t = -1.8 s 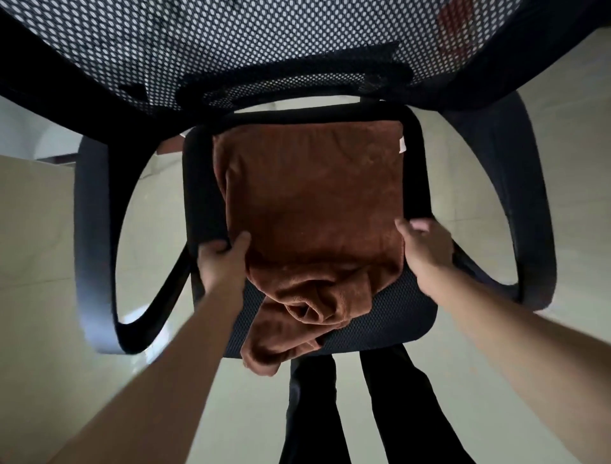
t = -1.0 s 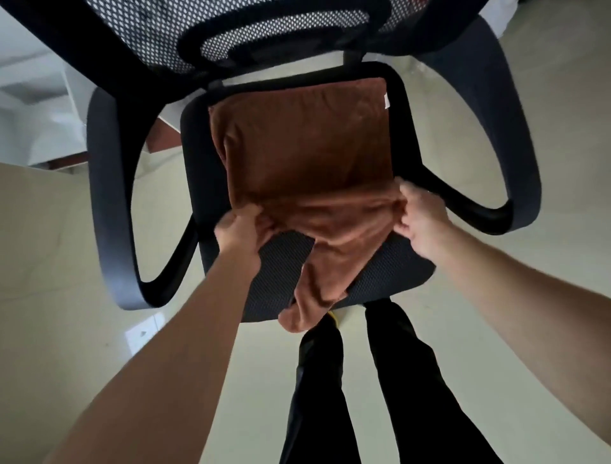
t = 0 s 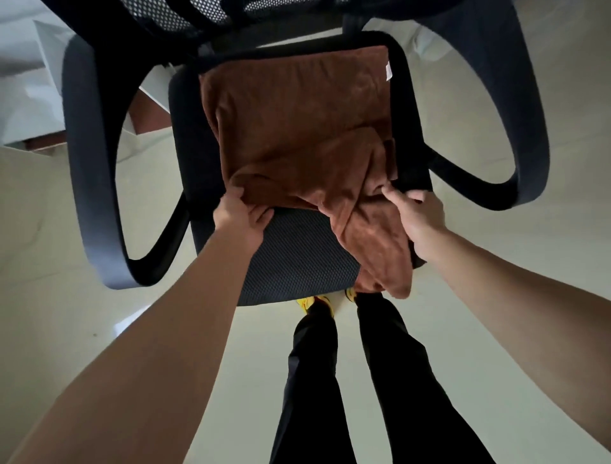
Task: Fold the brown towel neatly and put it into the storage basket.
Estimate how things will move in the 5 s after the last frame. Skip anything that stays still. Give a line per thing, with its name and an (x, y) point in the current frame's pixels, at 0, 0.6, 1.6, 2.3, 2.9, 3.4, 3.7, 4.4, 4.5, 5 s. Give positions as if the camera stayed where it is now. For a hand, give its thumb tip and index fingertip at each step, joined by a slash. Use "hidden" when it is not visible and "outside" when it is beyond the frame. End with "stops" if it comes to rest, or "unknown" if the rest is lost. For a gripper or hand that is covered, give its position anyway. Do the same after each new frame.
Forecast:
brown towel: (310, 151) (301, 165) (323, 202) (307, 174) (325, 226) (364, 343) (361, 362) (369, 343) (355, 301) (319, 222)
left hand: (246, 189)/(251, 185) (291, 247)/(283, 251) (264, 269)/(261, 268) (295, 298)/(281, 307) (285, 323)/(286, 330) (306, 462)/outside outside (268, 400)/(268, 392) (269, 360)/(250, 331) (188, 177)/(192, 195)
right hand: (384, 184)/(398, 194) (375, 242)/(373, 241) (407, 279)/(421, 304) (375, 261)/(381, 262) (423, 301)/(433, 294) (465, 431)/(479, 436) outside (527, 337)/(525, 340) (502, 300)/(505, 283) (410, 131)/(412, 136)

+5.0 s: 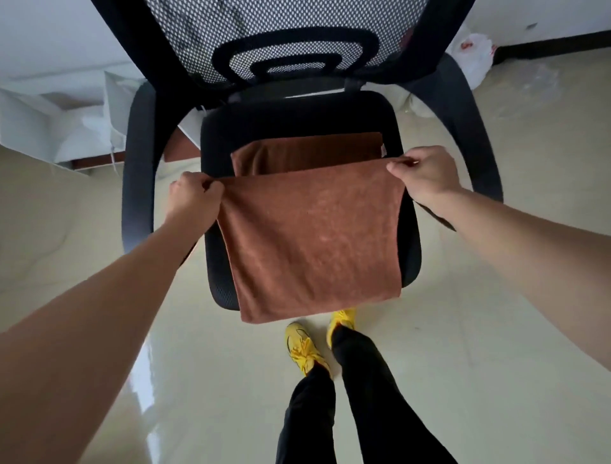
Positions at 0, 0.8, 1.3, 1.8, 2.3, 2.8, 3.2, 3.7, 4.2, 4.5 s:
brown towel: (313, 230) (314, 217) (315, 216) (311, 184) (313, 82) (314, 253) (309, 248) (309, 230) stops
left hand: (213, 186)/(214, 200) (248, 152)/(240, 149) (239, 159)/(237, 153) (191, 124)/(203, 113) (146, 100)/(135, 85) (216, 340)/(227, 339) (226, 273)/(222, 280) (229, 202)/(229, 200) (247, 238)/(234, 242) (247, 266)/(245, 266)
right hand: (388, 162)/(391, 167) (361, 132)/(366, 133) (378, 131)/(380, 131) (416, 82)/(420, 71) (487, 46)/(483, 34) (418, 320)/(413, 315) (408, 254)/(403, 247) (379, 182)/(380, 179) (352, 196)/(356, 192) (380, 237)/(385, 241)

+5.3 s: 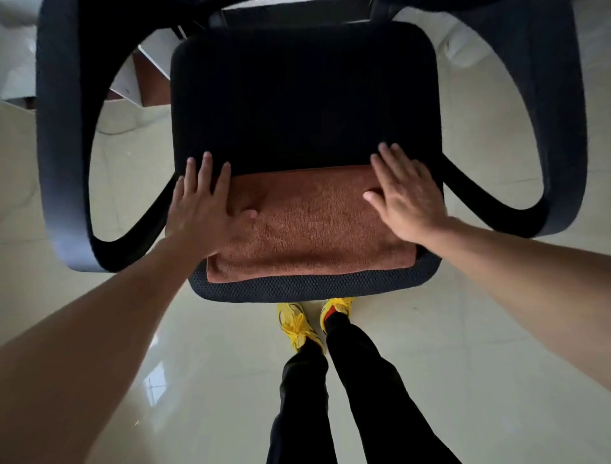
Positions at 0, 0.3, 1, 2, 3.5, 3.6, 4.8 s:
brown towel: (310, 223) (309, 215) (314, 223) (266, 236) (301, 220) (299, 230) (283, 253)
left hand: (253, 209)/(220, 164) (289, 247)/(290, 242) (270, 274)/(268, 208) (197, 272)/(199, 256) (282, 175)/(284, 199) (281, 147)/(282, 189) (252, 221)/(296, 181)
right hand: (367, 192)/(382, 155) (328, 233)/(325, 239) (381, 212)/(398, 210) (249, 225)/(260, 208) (327, 244)/(349, 222) (335, 244)/(339, 216) (299, 263)/(321, 245)

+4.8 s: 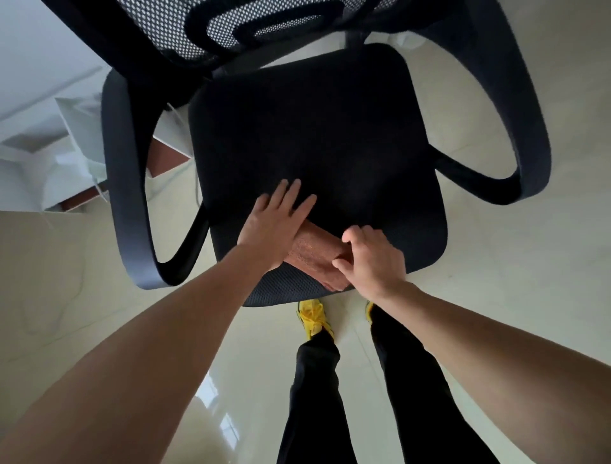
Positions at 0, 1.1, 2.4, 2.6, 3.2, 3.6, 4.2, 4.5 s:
brown towel: (315, 254) outside hidden hidden outside outside outside outside
left hand: (281, 236)/(307, 191) outside unknown
right hand: (332, 258)/(344, 238) outside unknown

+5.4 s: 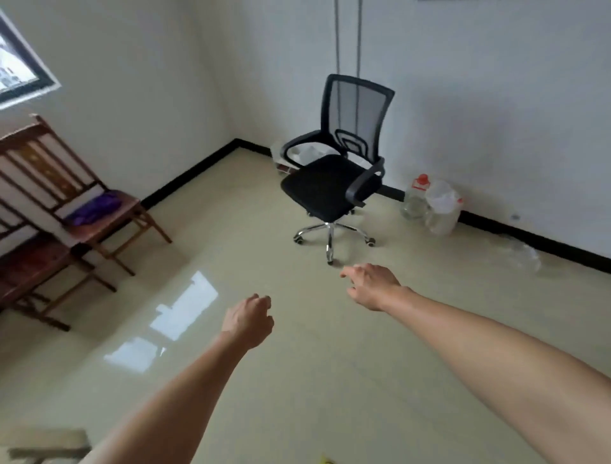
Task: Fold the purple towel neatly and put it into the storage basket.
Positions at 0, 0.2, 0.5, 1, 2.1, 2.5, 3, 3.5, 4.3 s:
purple towel: (95, 209) (95, 209) (95, 209) (95, 209) (95, 209) (95, 209) (89, 211) (93, 215) (104, 221)
left hand: (270, 312)/(268, 305) (184, 299)/(184, 292) (135, 277)/(135, 275) (74, 233)/(73, 235) (35, 176)/(36, 180) (43, 195)/(45, 199) (63, 210)/(62, 213) (65, 214)/(63, 215) (83, 219)/(76, 222)
right hand: (352, 283)/(339, 271) (265, 262)/(254, 254) (200, 239)/(193, 235) (123, 194)/(118, 195) (76, 160)/(75, 163) (73, 173)/(74, 176) (87, 193)/(90, 193) (87, 200)/(95, 197) (92, 208)/(99, 207)

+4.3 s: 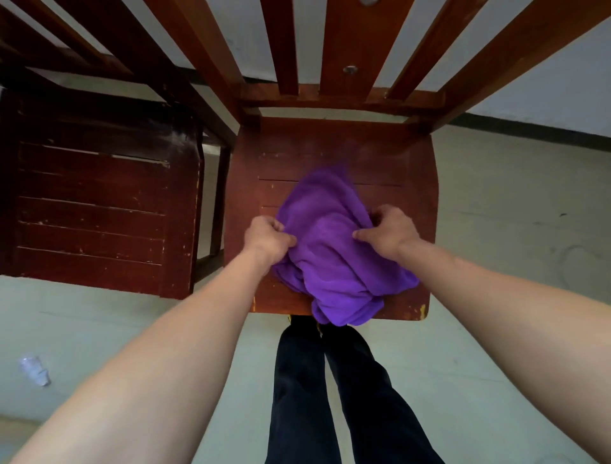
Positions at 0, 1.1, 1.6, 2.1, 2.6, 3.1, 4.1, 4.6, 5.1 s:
purple towel: (334, 249) (352, 215) (358, 227) (343, 208) (345, 207) (349, 214) (334, 216) (335, 200) (345, 219)
left hand: (299, 243)/(284, 233) (274, 144)/(256, 127) (300, 229)/(285, 240) (263, 145)/(258, 150) (338, 250)/(324, 260) (281, 251)/(283, 250) (284, 298)/(286, 293) (254, 210)/(241, 217) (272, 283)/(268, 295)
right hand: (350, 232)/(365, 218) (436, 173)/(425, 182) (413, 238)/(418, 236) (416, 197)/(417, 200) (392, 248)/(393, 250) (452, 226)/(443, 235) (396, 259)/(396, 263) (418, 184)/(403, 191) (412, 245)/(410, 244)

